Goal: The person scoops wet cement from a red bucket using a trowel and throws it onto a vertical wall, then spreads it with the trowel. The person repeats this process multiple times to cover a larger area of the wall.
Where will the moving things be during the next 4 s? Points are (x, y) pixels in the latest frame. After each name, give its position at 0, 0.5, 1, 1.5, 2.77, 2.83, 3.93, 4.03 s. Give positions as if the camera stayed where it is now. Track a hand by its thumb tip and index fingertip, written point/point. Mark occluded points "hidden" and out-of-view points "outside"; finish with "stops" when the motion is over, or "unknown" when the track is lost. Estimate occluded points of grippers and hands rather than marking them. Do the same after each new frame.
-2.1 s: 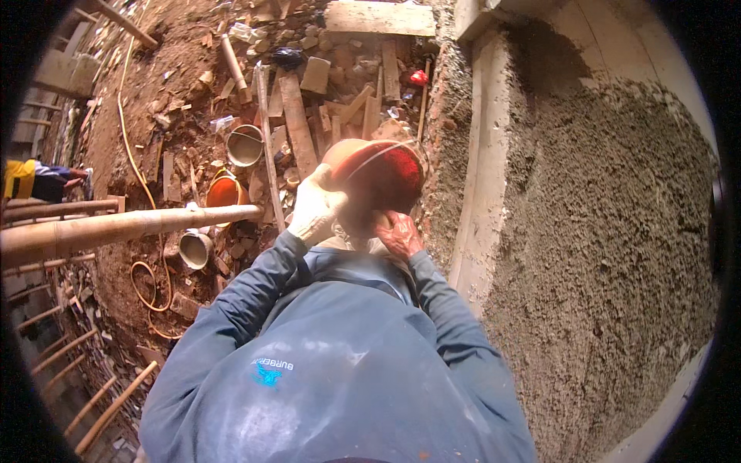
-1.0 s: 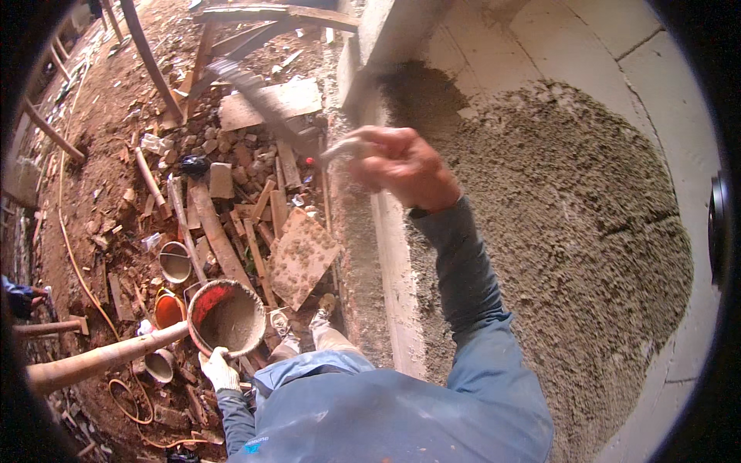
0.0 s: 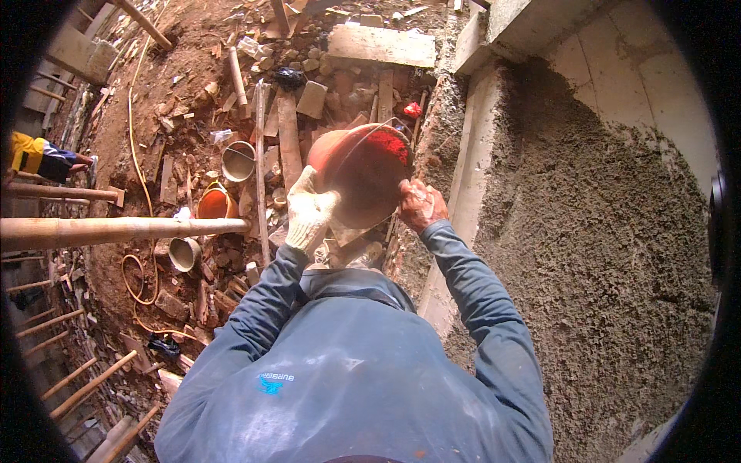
red cement bucket: (360, 175) (361, 188) (308, 191) (262, 226) (310, 181) (313, 179) (277, 205) (286, 201)
trowel with wooden handle: (445, 180) (364, 208) (387, 41) (631, 158) (331, 195) (332, 191) (443, 185) (382, 194)
left hand: (331, 198)/(331, 179) (330, 208)/(322, 201) (284, 222)/(273, 211) (246, 248)/(235, 236) (282, 203)/(276, 195) (281, 202)/(275, 196) (247, 238)/(238, 228) (262, 224)/(257, 214)
right hand: (402, 200)/(404, 188) (385, 231)/(392, 217) (465, 93)/(471, 86) (615, 196)/(613, 192) (359, 230)/(368, 207) (364, 224)/(370, 206) (476, 241)/(483, 219) (407, 237)/(411, 218)

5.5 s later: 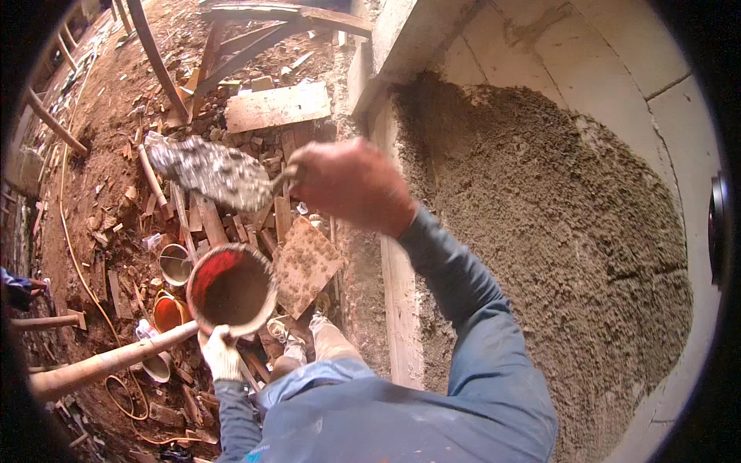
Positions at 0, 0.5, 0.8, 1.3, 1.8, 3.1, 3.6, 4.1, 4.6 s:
red cement bucket: (233, 291) (200, 370) (215, 377) (222, 368) (213, 370) (206, 357) (207, 363) (210, 364) (217, 365)
trowel with wooden handle: (220, 174) (491, 149) (382, 293) (371, 323) (380, 343) (363, 354) (374, 337) (367, 331) (369, 279)
left hand: (225, 329)/(210, 319) (212, 399)/(200, 393) (228, 407)/(222, 403) (223, 394)/(224, 396) (227, 400)/(218, 392) (209, 379)/(211, 378) (215, 393)/(210, 385) (230, 390)/(223, 388) (237, 393)/(229, 387)
right hand: (296, 180)/(304, 172) (488, 185)/(484, 186) (381, 316)/(386, 318) (370, 346)/(374, 344) (371, 357)/(378, 358) (361, 371)/(365, 370) (366, 362)/(370, 363) (366, 349)/(372, 349) (371, 299)/(377, 301)

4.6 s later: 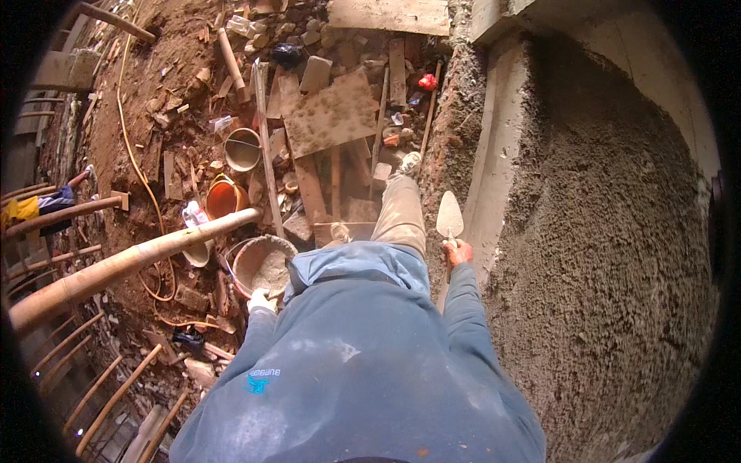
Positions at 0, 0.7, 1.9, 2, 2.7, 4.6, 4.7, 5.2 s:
red cement bucket: (264, 267) (356, 119) (389, 91) (406, 77) (306, 141) (373, 88) (363, 94) (285, 163)
trowel with wooden handle: (449, 219) (407, 113) (391, 130) (409, 103) outside (423, 20) (427, 10) (626, 28)
left hand: (276, 300)/(270, 293) (336, 147)/(323, 132) (355, 120)/(343, 108) (374, 105)/(359, 96) (289, 173)/(270, 169) (349, 116)/(338, 105) (337, 127)/(325, 117) (276, 189)/(254, 178)
right hand: (445, 241)/(449, 244) (432, 132)/(438, 131) (416, 149)/(429, 143) (437, 136)/(443, 128) (534, 27)/(524, 21) (488, 62)/(487, 48) (500, 51)/(495, 38) (630, 55)/(628, 56)

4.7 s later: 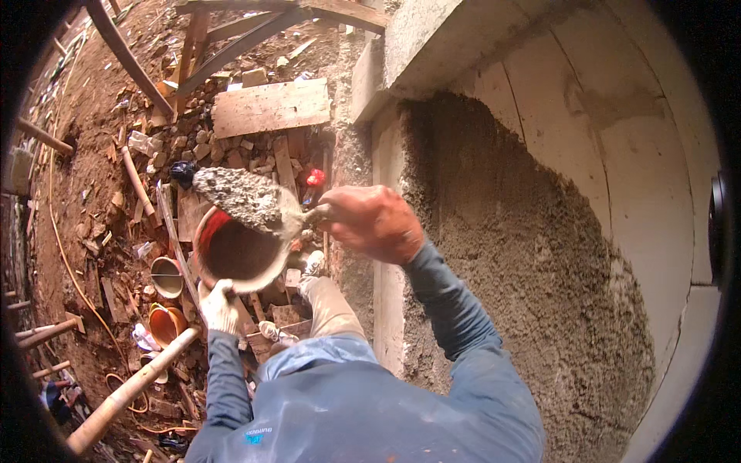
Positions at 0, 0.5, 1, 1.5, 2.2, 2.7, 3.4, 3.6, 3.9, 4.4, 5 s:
red cement bucket: (241, 245) (198, 313) (234, 281) (240, 291) (240, 232) (196, 308) (225, 274) (220, 295) (221, 265) (217, 250) (205, 271)
trowel with wooden handle: (248, 200) (519, 82) hidden hidden (235, 170) (521, 65) (342, 185) (288, 230) (245, 268) (232, 163) (333, 208)
left hand: (226, 286)/(213, 278) (197, 340)/(178, 331) (220, 310)/(204, 287) (222, 320)/(207, 294) (224, 276)/(212, 268) (194, 336)/(177, 327) (212, 310)/(191, 274) (204, 324)/(187, 296) (205, 300)/(193, 290) (204, 292)/(194, 285) (197, 305)/(181, 286)
right hand: (333, 219)/(328, 199) (522, 120)/(520, 120) (287, 268)/(289, 260) (279, 302)/(283, 282) (330, 193)/(331, 171) (529, 125)/(524, 112) (295, 258)/(292, 246) (270, 302)/(271, 287) (280, 295)/(285, 279) (322, 200)/(317, 179) (371, 266)/(364, 246)

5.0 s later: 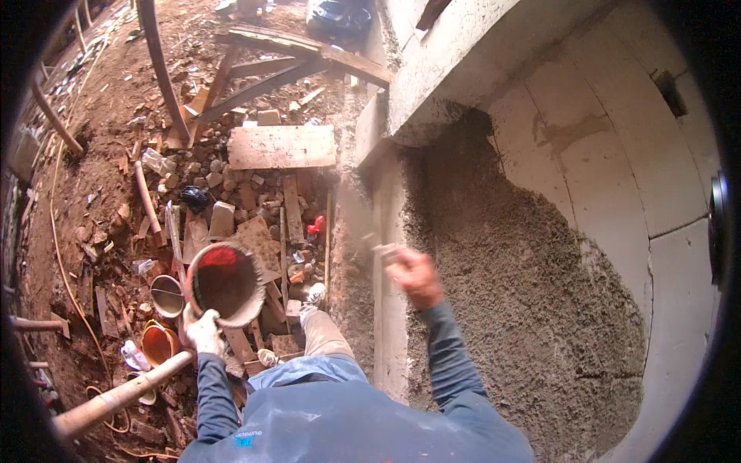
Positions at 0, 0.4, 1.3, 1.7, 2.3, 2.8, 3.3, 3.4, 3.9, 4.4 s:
red cement bucket: (225, 285) (261, 272) (264, 263) (247, 261) (216, 305) (266, 291) (271, 273) (274, 264) (228, 288) (245, 291)
trowel with wooden handle: (361, 222) (333, 239) (271, 277) (288, 212) (393, 247) (330, 267) (279, 282) (290, 272) (413, 177) (343, 275)
left hand: (214, 316)/(199, 297) (238, 306)/(222, 273) (239, 297)/(228, 285) (230, 300)/(221, 292) (207, 332)/(190, 316) (246, 332)/(230, 296) (251, 314)/(235, 301) (254, 303)/(238, 291) (215, 320)/(200, 313) (229, 322)/(213, 302)
right hand: (391, 268)/(385, 253) (294, 299)/(293, 297) (301, 305)/(308, 289) (353, 248)/(352, 227) (414, 301)/(413, 277) (312, 287)/(318, 275) (304, 310)/(310, 298) (321, 300)/(327, 287) (445, 216)/(438, 213) (376, 310)/(372, 289)

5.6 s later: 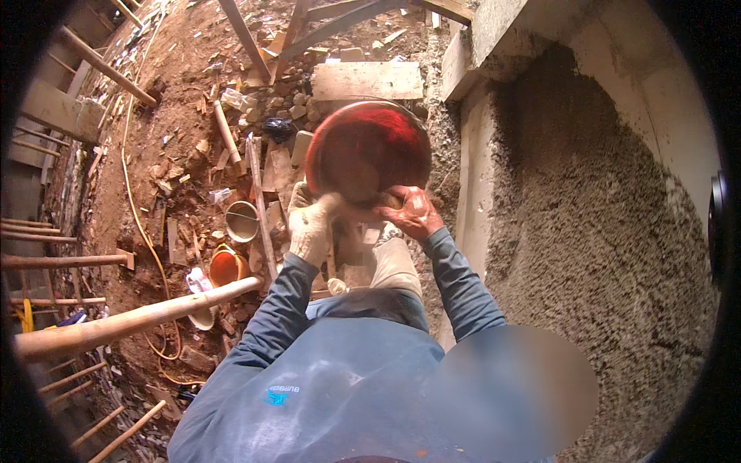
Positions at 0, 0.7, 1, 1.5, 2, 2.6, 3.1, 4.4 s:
red cement bucket: (367, 157) (253, 227) (267, 227) (344, 160) (319, 159) (339, 134) (273, 251) (335, 191)
trowel with wooden handle: (361, 182) (540, 32) (605, 35) hidden hidden (344, 139) (500, 53) hidden
left hand: (335, 197)/(324, 183) (247, 248)/(242, 249) (260, 251)/(246, 247) (316, 192)/(296, 155) (294, 200)/(274, 161) (316, 186)/(303, 167) (267, 259)/(259, 258) (312, 236)/(301, 227)
right hand: (378, 207)/(385, 197) (574, 62)/(565, 62) (612, 79)/(606, 75) (387, 172)/(389, 168) (363, 176)/(370, 162) (367, 180)/(378, 178) (540, 89)/(530, 89) (346, 242)/(346, 236)

